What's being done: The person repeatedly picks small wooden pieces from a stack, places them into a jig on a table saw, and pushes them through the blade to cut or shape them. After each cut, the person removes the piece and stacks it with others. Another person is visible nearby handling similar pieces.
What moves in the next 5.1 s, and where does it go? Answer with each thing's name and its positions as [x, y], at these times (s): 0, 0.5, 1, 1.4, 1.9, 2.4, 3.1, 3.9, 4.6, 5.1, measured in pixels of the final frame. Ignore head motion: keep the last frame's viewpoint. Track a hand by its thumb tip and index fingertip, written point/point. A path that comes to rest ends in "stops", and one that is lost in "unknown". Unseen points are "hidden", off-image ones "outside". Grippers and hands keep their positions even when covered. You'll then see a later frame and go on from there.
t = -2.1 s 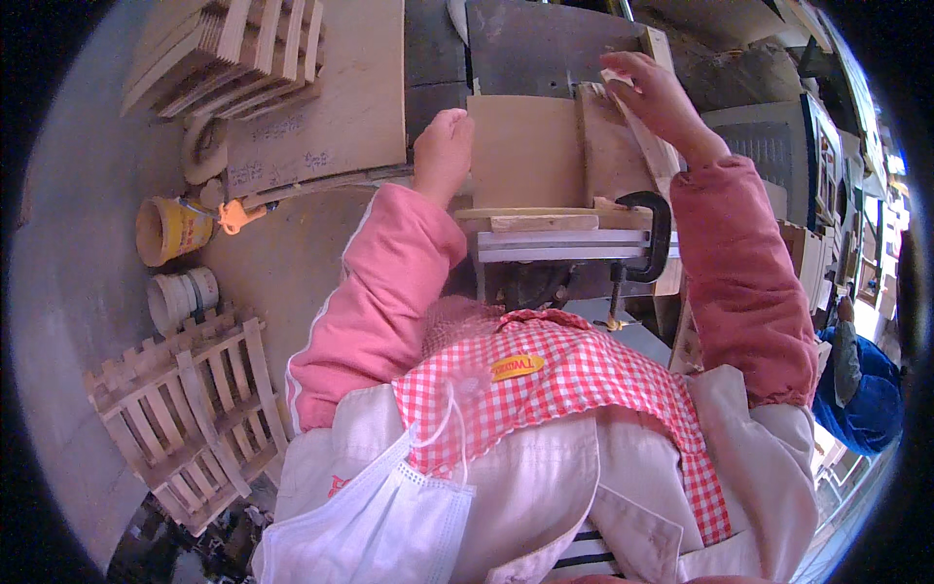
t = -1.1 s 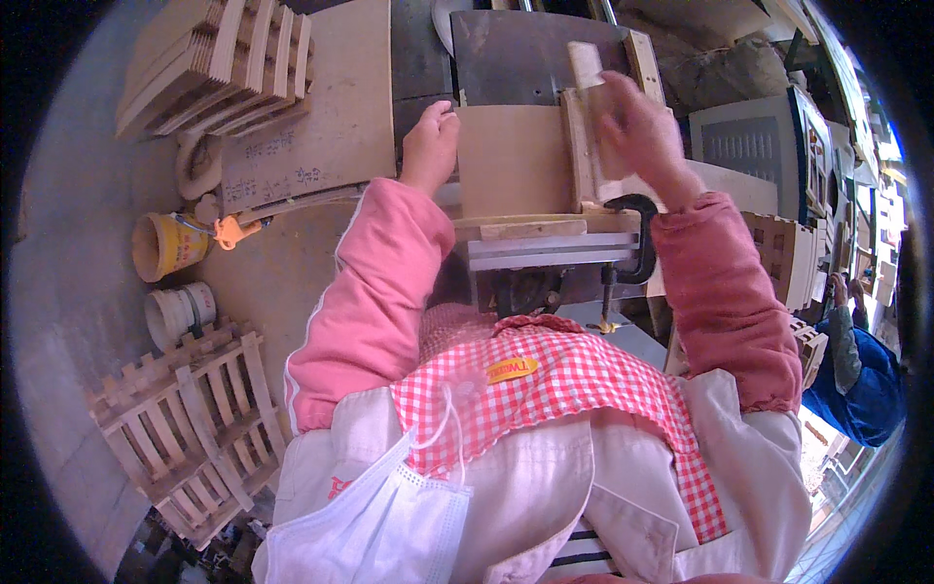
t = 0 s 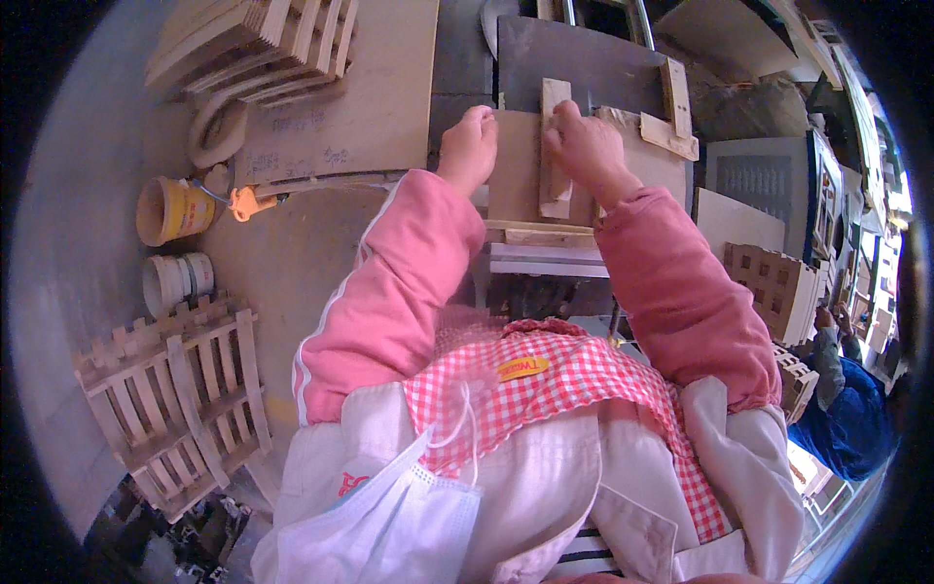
wooden push block with handle: [555, 149] [530, 151] [530, 152] [531, 152] [531, 152] [530, 151] [528, 147] [529, 104] [528, 70] [529, 49]
bunch of thin wooden slats: [534, 168] [551, 171] [553, 171] [552, 172] [553, 173] [552, 176] [545, 167] [546, 122] [544, 89] [545, 67]
sliding saw table with fence and jig: [588, 134] [588, 134] [588, 134] [588, 134] [588, 134] [588, 134] [587, 126] [589, 89] [586, 59] [584, 38]
left hand: [492, 117]/[487, 112] [480, 127]/[476, 122] [490, 147]/[488, 150] [484, 160]/[482, 158] [477, 179]/[482, 175] [477, 193]/[475, 187] [555, 272]/[570, 252] [558, 228]/[570, 204] [559, 184]/[572, 162] [563, 153]/[574, 131]
right hand: [555, 128]/[564, 118] [520, 119]/[532, 118] [526, 120]/[528, 122] [525, 120]/[528, 121] [528, 119]/[535, 125] [528, 115]/[535, 118] [523, 137]/[539, 115] [521, 91]/[539, 75] [521, 60]/[538, 46] [519, 39]/[538, 25]

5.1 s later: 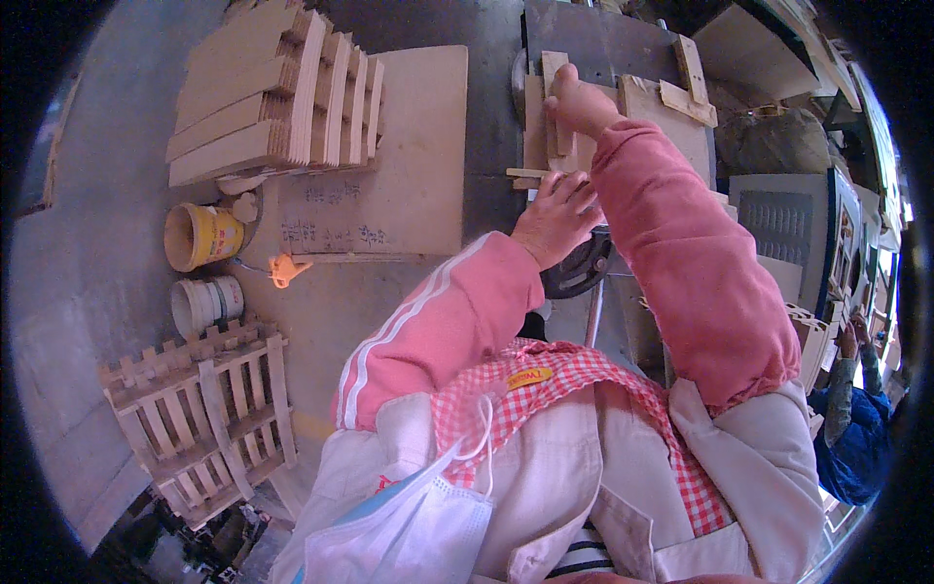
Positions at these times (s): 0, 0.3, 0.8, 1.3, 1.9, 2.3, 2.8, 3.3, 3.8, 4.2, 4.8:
wooden push block with handle: [559, 111] [559, 100] [558, 85] [556, 93] [562, 193] [669, 244] [668, 231] stops
bunch of thin wooden slats: [575, 137] [576, 125] [574, 108] [569, 114] [574, 228] [570, 273] [563, 261] [566, 257] [565, 268] [562, 277] [561, 278]
sliding saw table with fence and jig: [614, 101] [613, 86] [610, 67] [613, 80] [632, 211] [630, 291] stops
left hand: [590, 229]/[601, 209] [592, 213]/[605, 190] [592, 193]/[607, 169] [588, 208]/[601, 181] [572, 327]/[594, 305] [553, 316]/[557, 292] [517, 219]/[505, 218] [518, 224]/[510, 210] [512, 239]/[495, 242] [524, 256]/[509, 249] [522, 284]/[512, 282]
right hand: [548, 99]/[567, 81] [547, 87]/[567, 70] [548, 70]/[567, 53] [547, 80]/[565, 63] [558, 183]/[572, 156] [671, 237]/[666, 213] [575, 214]/[570, 194] [577, 205]/[566, 184] [571, 230]/[561, 217] [565, 248]/[560, 234] [561, 263]/[558, 243]

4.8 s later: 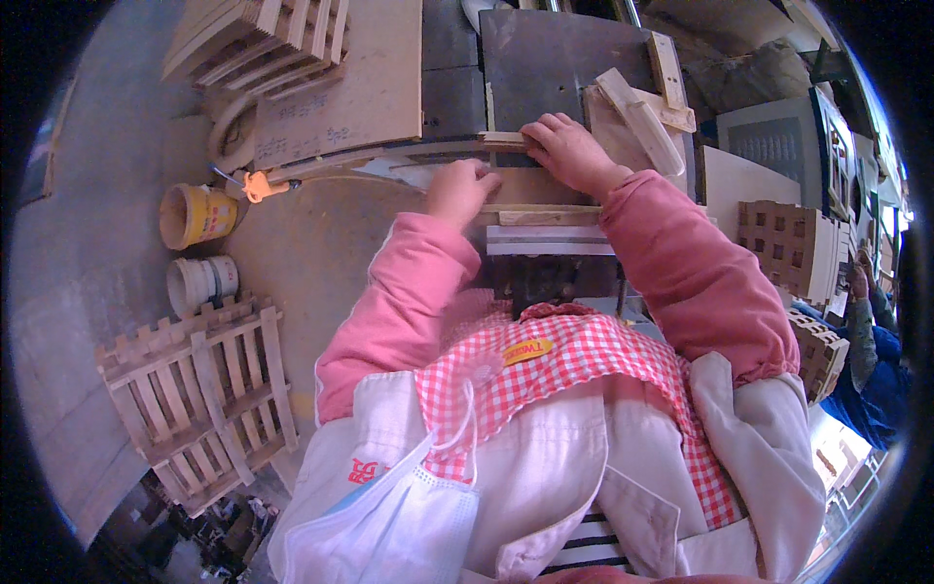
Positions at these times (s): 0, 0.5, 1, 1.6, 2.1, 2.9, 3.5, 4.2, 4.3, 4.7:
bunch of thin wooden slats: [531, 166] [527, 152] [530, 151] [530, 156] [158, 22] [187, 28] [182, 20] [187, 12] [184, 12] [174, 28]
left hand: [493, 178]/[483, 182] [498, 194]/[483, 194] [455, 128]/[478, 120] [517, 171]/[516, 149] [161, 29]/[171, 25] [185, 30]/[186, 44] [191, 33]/[167, 31] [202, 14]/[174, 21] [192, 10]/[160, 25] unknown
right hand: [530, 152]/[525, 134] [532, 160]/[524, 134] [549, 165]/[540, 137] [550, 171]/[541, 145] [604, 168]/[605, 153] [594, 192]/[596, 181] stops

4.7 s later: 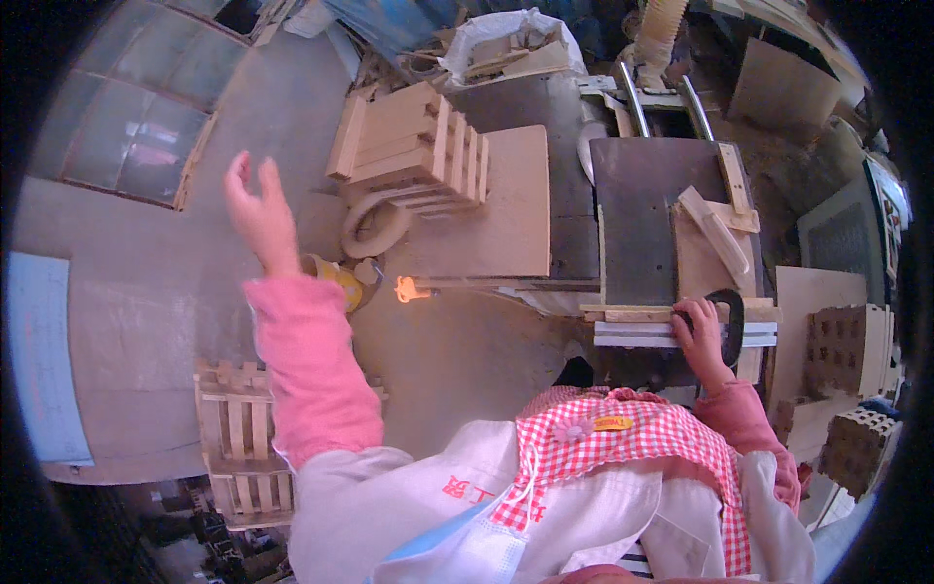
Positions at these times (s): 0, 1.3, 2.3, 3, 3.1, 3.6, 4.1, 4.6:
bunch of thin wooden slats: hidden [782, 452] [779, 455] [763, 475] [764, 450] [677, 297] [631, 267] [636, 272]
left hand: [277, 163]/[257, 156] [640, 321]/[648, 296] [640, 319]/[647, 295] [641, 305]/[638, 291] [638, 299]/[627, 295] [550, 294]/[543, 298] [537, 332]/[536, 330] [539, 339]/[537, 336]
right hand: [678, 319]/[680, 310] [814, 436]/[813, 434] [794, 466]/[803, 448] [765, 486]/[776, 476] [761, 466]/[775, 452] [693, 324]/[700, 301] [645, 273]/[641, 254] [646, 286]/[647, 270]

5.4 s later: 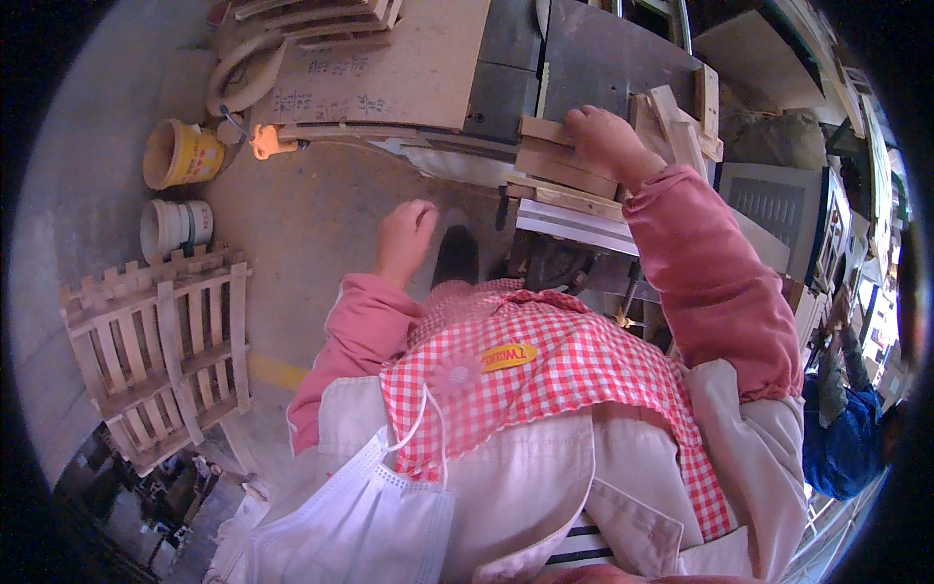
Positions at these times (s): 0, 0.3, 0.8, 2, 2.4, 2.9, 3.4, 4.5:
wooden push block with handle: [677, 131] [677, 131] [677, 131] [677, 131] [676, 142] [675, 144] [675, 139] [610, 125]
left hand: [432, 213]/[430, 209] [430, 213]/[428, 208] [431, 209]/[429, 204] [515, 107]/[513, 117] [512, 112]/[509, 122] [510, 127]/[508, 135] [526, 79]/[519, 74] [536, 92]/[531, 82]
right hand: [579, 137]/[576, 127] [583, 127]/[577, 114] [586, 110]/[573, 96] [687, 108]/[684, 87] [694, 143]/[703, 126] [676, 139]/[691, 115] [677, 133]/[686, 117] [612, 100]/[616, 100]

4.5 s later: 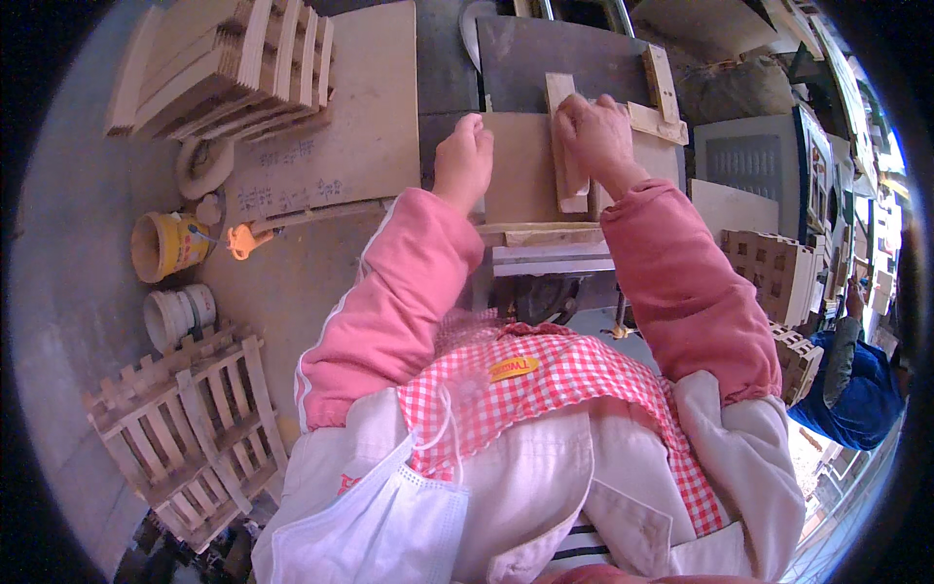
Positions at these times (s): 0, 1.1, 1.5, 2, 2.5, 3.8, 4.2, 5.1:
wooden push block with handle: [566, 142] [526, 154] [525, 155] [524, 156] [525, 155] [526, 155] [525, 157] [521, 127]
bunch of thin wooden slats: [533, 166] [547, 168] [547, 169] [548, 169] [550, 170] [550, 171] [547, 174] [539, 149]
sliding saw table with fence and jig: [578, 131] [578, 131] [578, 131] [578, 131] [578, 131] [578, 131] [578, 131] [576, 106]
left hand: [484, 130]/[478, 118] [467, 123]/[466, 120] [473, 136]/[476, 141] [473, 136]/[474, 143] [472, 151]/[478, 157] [466, 210]/[467, 201] [511, 249]/[499, 216] [557, 247]/[567, 228]
right hand: [562, 115]/[567, 113] [516, 120]/[527, 119] [520, 119]/[522, 122] [524, 119]/[523, 119] [526, 122]/[523, 121] [522, 118]/[522, 120] [518, 144]/[534, 122] [513, 118]/[530, 96]

